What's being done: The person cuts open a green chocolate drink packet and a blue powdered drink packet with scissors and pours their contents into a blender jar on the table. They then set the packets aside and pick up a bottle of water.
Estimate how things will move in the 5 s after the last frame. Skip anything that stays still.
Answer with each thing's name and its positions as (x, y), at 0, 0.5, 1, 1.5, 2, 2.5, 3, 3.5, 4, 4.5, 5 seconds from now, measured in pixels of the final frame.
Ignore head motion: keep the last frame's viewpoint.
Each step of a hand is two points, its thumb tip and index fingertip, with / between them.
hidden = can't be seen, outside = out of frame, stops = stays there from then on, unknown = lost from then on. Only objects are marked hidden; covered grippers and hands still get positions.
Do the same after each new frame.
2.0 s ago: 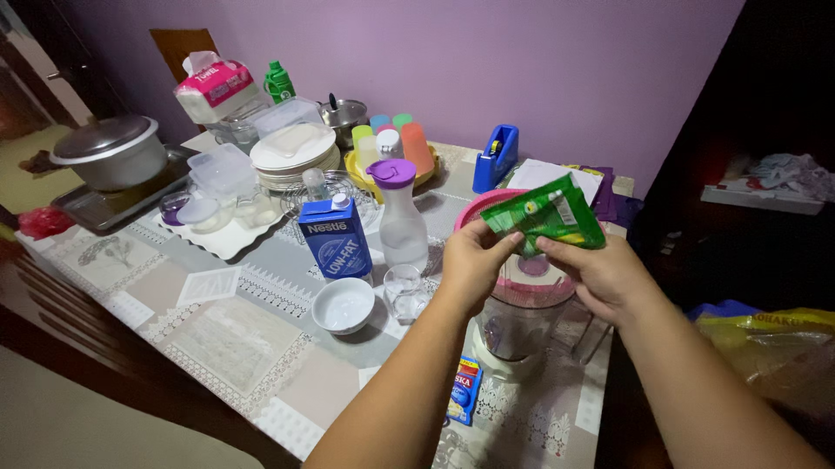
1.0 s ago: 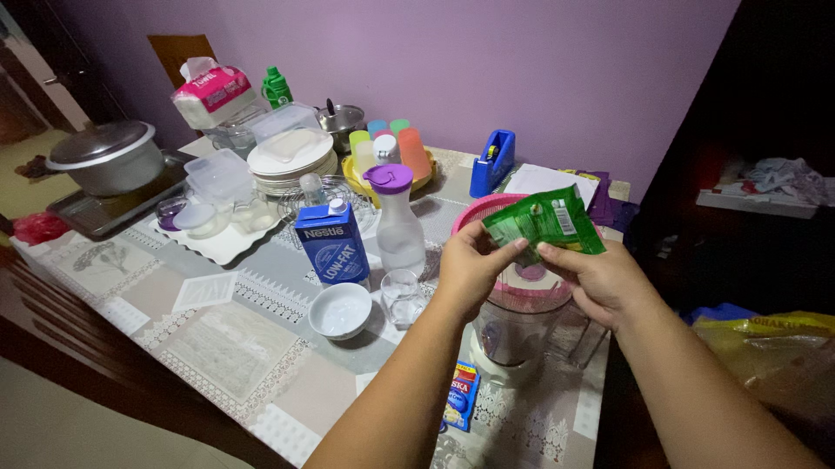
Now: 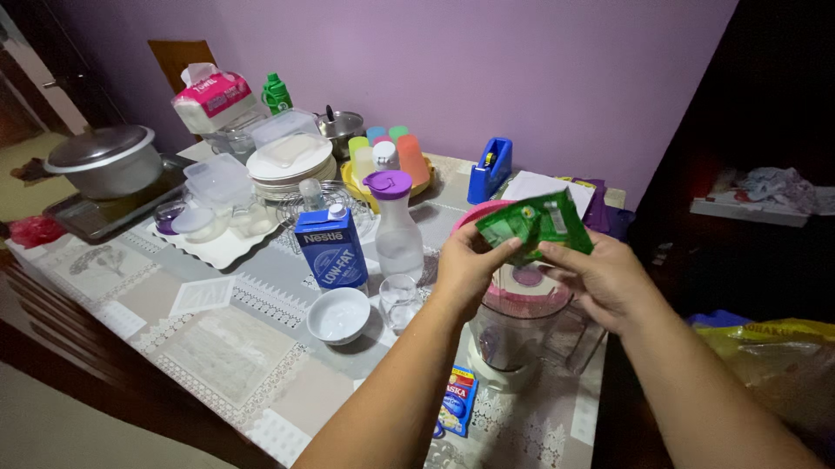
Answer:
green Milo packet: (536, 225) (557, 196) (548, 194) (542, 211) (546, 217) (548, 216) (549, 204) (541, 209) (540, 217) (543, 218) (551, 214)
left hand: (517, 241)/(513, 224) (537, 216)/(536, 208) (526, 220)/(521, 212) (521, 234)/(519, 220) (524, 242)/(517, 242) (531, 234)/(526, 232) (524, 241)/(515, 247) (521, 243)/(510, 241) (523, 248)/(517, 248) (527, 256)/(517, 258) (531, 255)/(524, 249)
right hand: (547, 248)/(545, 235) (563, 218)/(566, 205) (558, 218)/(561, 215) (553, 238)/(554, 232) (554, 242)/(558, 229) (550, 239)/(554, 220) (554, 239)/(566, 223) (543, 238)/(553, 219) (543, 244)/(556, 227) (545, 247)/(556, 239) (551, 242)/(559, 224)

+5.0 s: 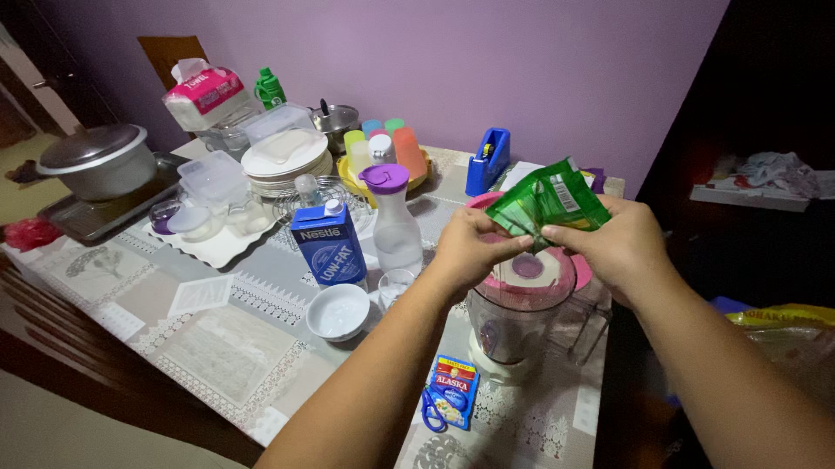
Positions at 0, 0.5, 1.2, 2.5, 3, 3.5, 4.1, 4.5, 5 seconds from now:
green Milo packet: (547, 203) (548, 202) (561, 197) (550, 234) (529, 252) (446, 298) (410, 355) (413, 374) (415, 365)
left hand: (527, 245)/(519, 239) (521, 236)/(505, 242) (524, 208)/(516, 181) (520, 221)/(508, 218) (508, 237)/(505, 218) (429, 284)/(428, 282) (400, 358)/(397, 359) (405, 378)/(399, 378) (405, 369)/(401, 368)
right hand: (546, 231)/(555, 213) (551, 233)/(560, 215) (570, 231)/(568, 232) (566, 225)/(571, 201) (554, 216)/(551, 212) (461, 271)/(458, 250) (433, 359)/(441, 337) (442, 412)/(454, 381) (442, 414)/(454, 390)

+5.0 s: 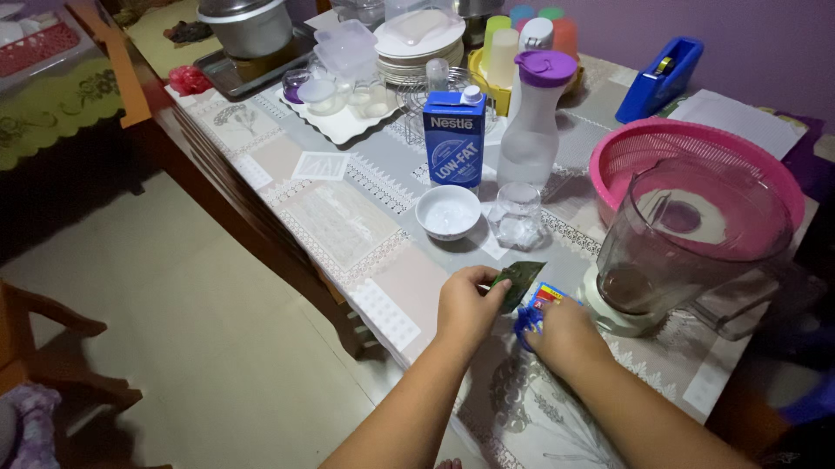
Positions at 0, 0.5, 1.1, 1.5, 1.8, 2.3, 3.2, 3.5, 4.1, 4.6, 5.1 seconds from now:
green Milo packet: (517, 283) (516, 242) (497, 165) (565, 168) (570, 162) (559, 198) (517, 197) (508, 193) (527, 207) (526, 201) (522, 200)
blue-handled scissors: (526, 320) (559, 292) (664, 207) (620, 122) (609, 134) (602, 146) (608, 244) (612, 245) (604, 247) (600, 246) (607, 240)
left hand: (506, 284)/(500, 281) (506, 235)/(501, 235) (495, 154)/(487, 150) (574, 176)/(566, 165) (586, 199)/(583, 181) (569, 182)/(546, 143) (519, 179)/(515, 172) (511, 175)/(508, 166) (529, 192)/(524, 185) (527, 185)/(521, 175) (525, 185)/(520, 177)
right hand: (526, 337)/(543, 319) (563, 300)/(582, 299) (677, 216)/(690, 225) (612, 152)/(623, 143) (602, 160)/(631, 142) (617, 167)/(635, 153) (598, 269)/(608, 279) (603, 271)/(614, 276) (597, 272)/(611, 284) (591, 274)/(602, 277) (597, 265)/(608, 275)

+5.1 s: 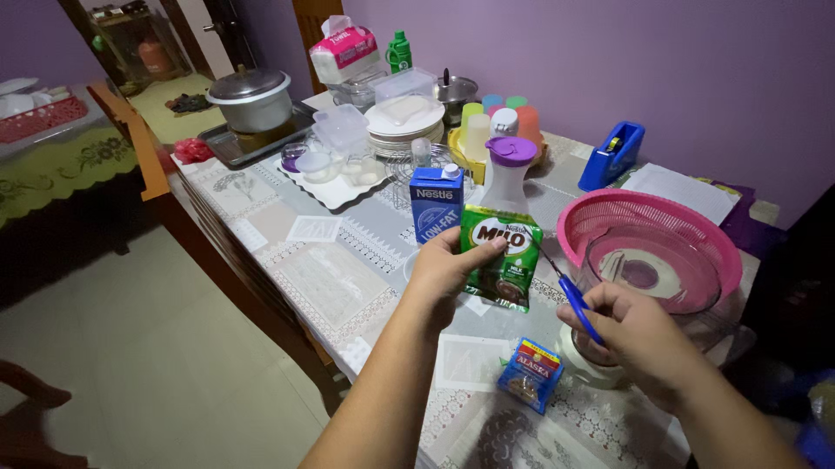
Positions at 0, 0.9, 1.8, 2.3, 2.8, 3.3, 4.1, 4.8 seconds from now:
green Milo packet: (498, 257) (494, 277) (484, 318) (476, 327) (512, 271) (636, 197) (699, 205) (687, 206)
blue-handled scissors: (569, 289) (559, 304) (536, 331) (535, 360) (517, 372) (532, 401) stops
left hand: (499, 244)/(496, 237) (498, 264)/(498, 255) (491, 306)/(490, 304) (484, 315)/(482, 312) (512, 259)/(514, 252) (633, 183)/(645, 170) (658, 206)/(654, 204) (648, 225)/(637, 228)
right hand: (567, 312)/(578, 321) (553, 319)/(570, 333) (536, 343)/(546, 364) (529, 370)/(545, 388) (524, 356)/(535, 343) (661, 208)/(613, 209) (721, 224)/(739, 197) (719, 224)/(718, 196)

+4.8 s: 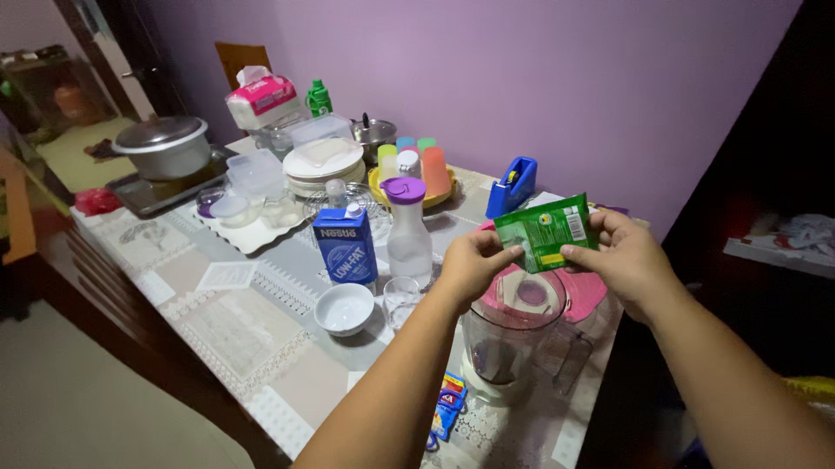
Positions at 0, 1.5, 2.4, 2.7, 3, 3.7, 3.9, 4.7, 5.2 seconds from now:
right hand: (569, 247)/(568, 224) (562, 253)/(572, 237) (557, 251)/(567, 233) (555, 255)/(568, 233) (554, 257)/(579, 225) (555, 254)/(574, 231) (556, 255)/(572, 233) (555, 257)/(590, 223) (561, 252)/(590, 210)

